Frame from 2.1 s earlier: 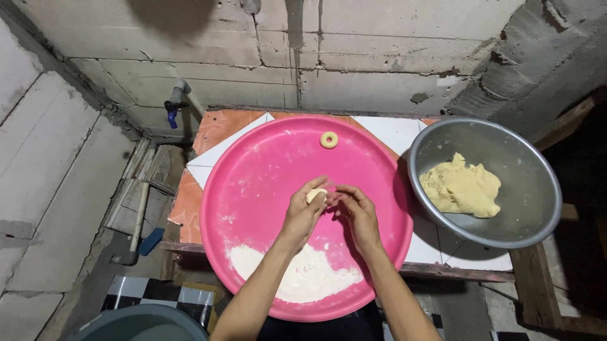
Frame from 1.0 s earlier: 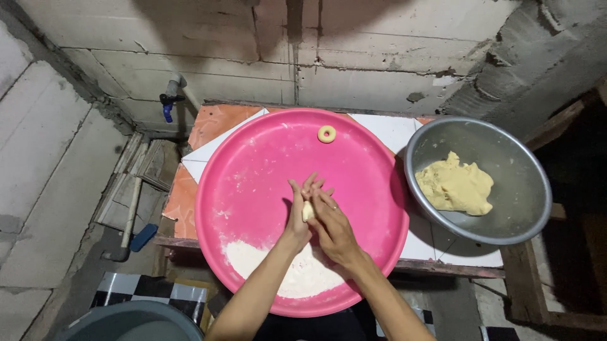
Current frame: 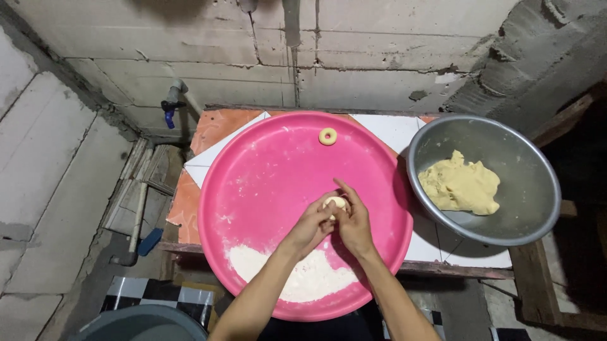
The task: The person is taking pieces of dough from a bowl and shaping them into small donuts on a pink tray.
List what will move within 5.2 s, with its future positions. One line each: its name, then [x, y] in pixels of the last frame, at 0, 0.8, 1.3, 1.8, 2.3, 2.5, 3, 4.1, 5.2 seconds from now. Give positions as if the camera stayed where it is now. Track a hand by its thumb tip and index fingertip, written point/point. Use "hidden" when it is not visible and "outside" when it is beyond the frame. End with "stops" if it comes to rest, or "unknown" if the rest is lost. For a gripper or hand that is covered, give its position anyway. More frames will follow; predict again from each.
small piece of dough: [335, 205] [327, 200] [322, 202] [310, 195] [345, 196] [343, 190] [319, 197] [306, 192] [297, 202]
left hand: [335, 200]/[341, 190] [336, 206]/[326, 183] [329, 203]/[331, 190] [289, 180]/[315, 192] [310, 183]/[327, 181] [314, 184]/[329, 183] [321, 192]/[324, 178] [305, 185]/[317, 184] [282, 178]/[299, 205]
right hand: [328, 208]/[335, 178] [344, 196]/[343, 181] [353, 191]/[347, 181] [334, 196]/[327, 185] [344, 195]/[339, 202] [343, 190]/[335, 185] [322, 217]/[342, 172] [341, 194]/[332, 186] [326, 205]/[327, 187]

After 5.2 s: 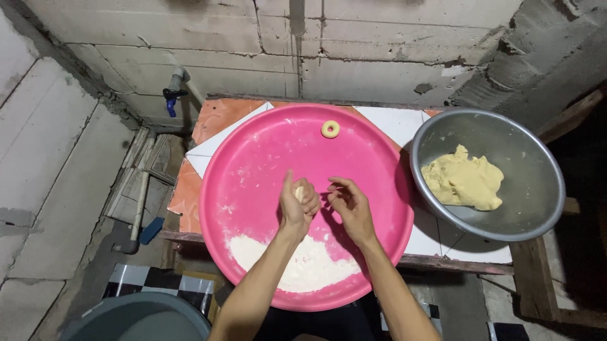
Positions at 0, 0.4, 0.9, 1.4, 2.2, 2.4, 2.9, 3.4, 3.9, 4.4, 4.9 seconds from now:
small piece of dough: [300, 194] [339, 189] [334, 197] [311, 184] [314, 187] [306, 188] [298, 199] [328, 186] [332, 187] [327, 196] [323, 194]
left hand: [285, 171]/[301, 198] [314, 184]/[341, 169] [325, 182]/[339, 180] [314, 185]/[317, 174] [322, 190]/[322, 175] [298, 174]/[315, 184] [279, 176]/[300, 206] [313, 185]/[333, 178] [311, 173]/[306, 182] [309, 184]/[303, 188] [307, 185]/[303, 191]
right hand: [328, 198]/[330, 180] [327, 195]/[328, 184] [323, 209]/[320, 184] [326, 214]/[333, 173] [339, 206]/[333, 180] [338, 206]/[330, 181] [336, 204]/[326, 184] [325, 202]/[328, 178] [335, 201]/[333, 195] [326, 194]/[327, 183] [330, 199]/[329, 199]

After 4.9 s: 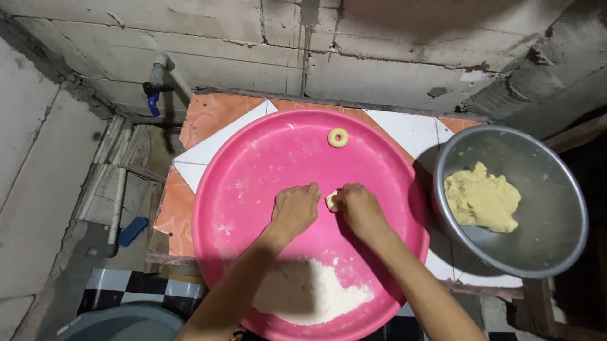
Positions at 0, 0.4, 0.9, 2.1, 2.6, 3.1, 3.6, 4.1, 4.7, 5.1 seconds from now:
small piece of dough: [333, 201] [329, 196] [331, 200] [330, 196] [320, 189] [330, 203] [341, 200] [337, 191] [333, 193] [332, 200]
left hand: [316, 193]/[311, 198] [315, 191]/[311, 194] [314, 190]/[310, 190] [312, 186]/[309, 188] [313, 187]/[311, 183] [315, 190]/[314, 187] [317, 188]/[315, 185] [317, 191]/[316, 187] stops
right hand: [341, 207]/[339, 207] [331, 201]/[330, 194] [338, 204]/[336, 174] [340, 209]/[334, 207] [322, 190]/[321, 189] [342, 201]/[340, 180] [349, 214]/[342, 206] [339, 192]/[336, 189] [336, 189]/[332, 179] [339, 211]/[336, 207]

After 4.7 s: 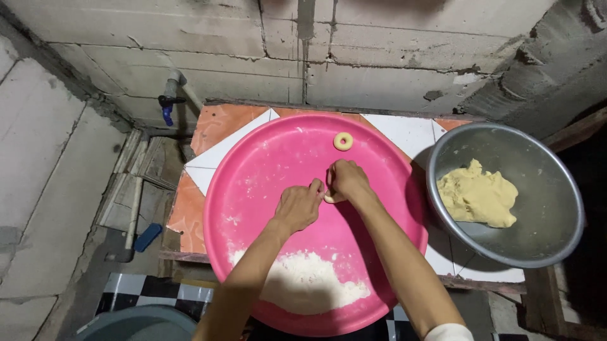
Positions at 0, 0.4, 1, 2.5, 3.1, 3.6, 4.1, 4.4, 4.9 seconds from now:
right hand: [335, 193]/[331, 184] [338, 213]/[335, 209] [335, 212]/[332, 210] [342, 208]/[338, 208] [337, 209]/[335, 206] [325, 196]/[325, 203] [327, 191]/[326, 190] [335, 207]/[333, 203] [333, 197]/[328, 201]

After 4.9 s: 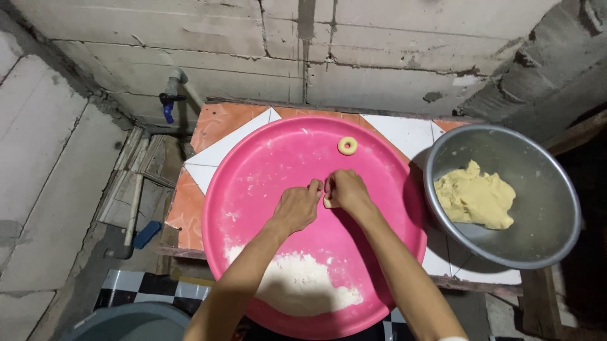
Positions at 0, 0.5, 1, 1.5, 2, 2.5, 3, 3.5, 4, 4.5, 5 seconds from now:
small piece of dough: [330, 202] [331, 203] [331, 204] [329, 203] [343, 196] [338, 200] [335, 200] [327, 192] [333, 197] stops
left hand: [315, 194]/[317, 190] [317, 196]/[317, 193] [317, 194]/[317, 191] [315, 203]/[318, 193] [312, 207]/[318, 194] [314, 209]/[318, 196] stops
right hand: [332, 198]/[327, 202] [338, 207]/[341, 174] [334, 214]/[335, 211] [329, 216]/[330, 202] [352, 197]/[348, 185] [344, 204]/[343, 204] [337, 213]/[337, 202] [332, 191]/[328, 193] [334, 195]/[334, 192] [341, 198]/[337, 193] [341, 214]/[334, 210]

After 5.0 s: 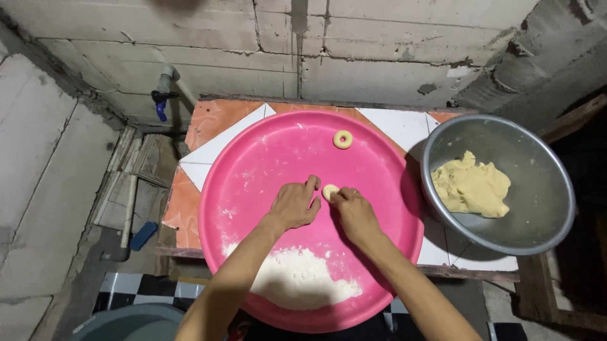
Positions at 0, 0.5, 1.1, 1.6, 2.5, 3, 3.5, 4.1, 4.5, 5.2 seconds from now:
small piece of dough: [330, 192] [328, 189] [324, 181] [328, 194] [338, 196] [339, 193] [334, 184] [336, 180] [331, 193] [328, 189]
right hand: [339, 206]/[332, 202] [330, 190]/[328, 184] [324, 179]/[322, 177] [340, 201]/[336, 198] [344, 199]/[343, 201] [341, 203]/[339, 190] [335, 183]/[334, 181] [339, 179]/[334, 175] [338, 195]/[338, 198] [335, 192]/[332, 193]

